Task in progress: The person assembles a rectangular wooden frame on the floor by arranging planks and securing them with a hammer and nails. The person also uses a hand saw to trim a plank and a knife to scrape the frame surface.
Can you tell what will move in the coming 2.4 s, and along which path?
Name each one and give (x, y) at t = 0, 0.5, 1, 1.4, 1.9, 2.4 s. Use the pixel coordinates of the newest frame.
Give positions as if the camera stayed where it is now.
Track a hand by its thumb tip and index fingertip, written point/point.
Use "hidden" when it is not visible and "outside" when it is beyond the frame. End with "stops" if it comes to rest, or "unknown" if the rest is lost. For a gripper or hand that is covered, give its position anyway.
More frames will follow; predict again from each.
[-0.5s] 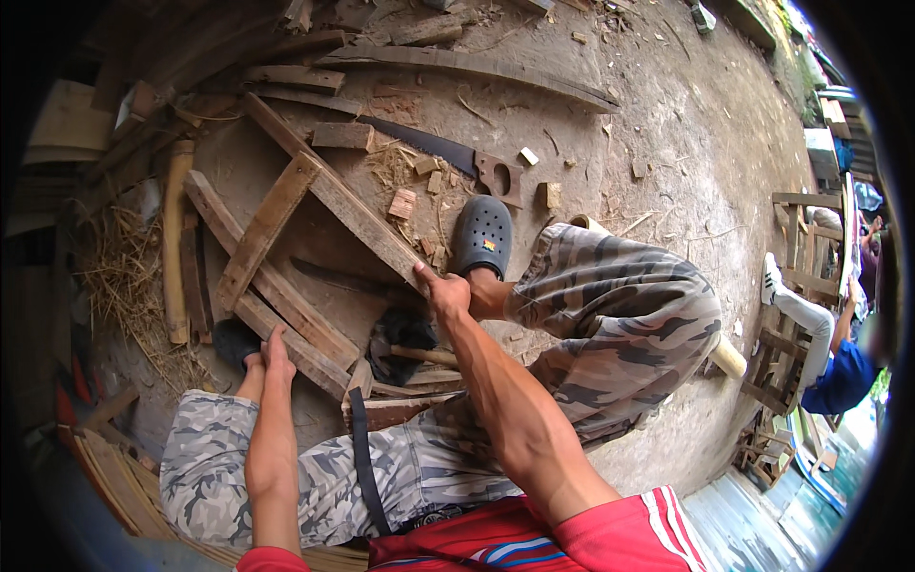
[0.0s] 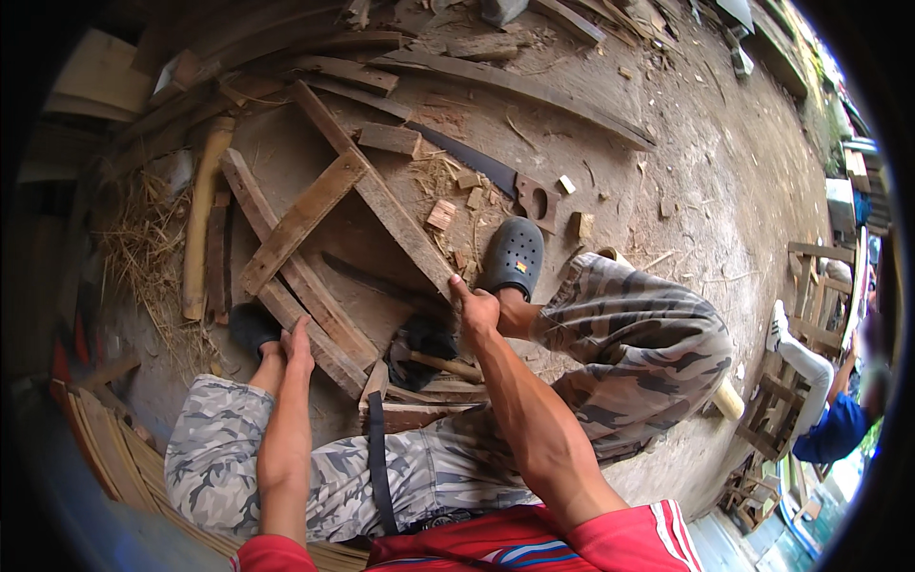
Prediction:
left hand: (305, 317)/(289, 324) (309, 317)/(290, 326) (305, 317)/(286, 327) (301, 321)/(281, 331) (304, 316)/(285, 322) (307, 273)/(264, 277)

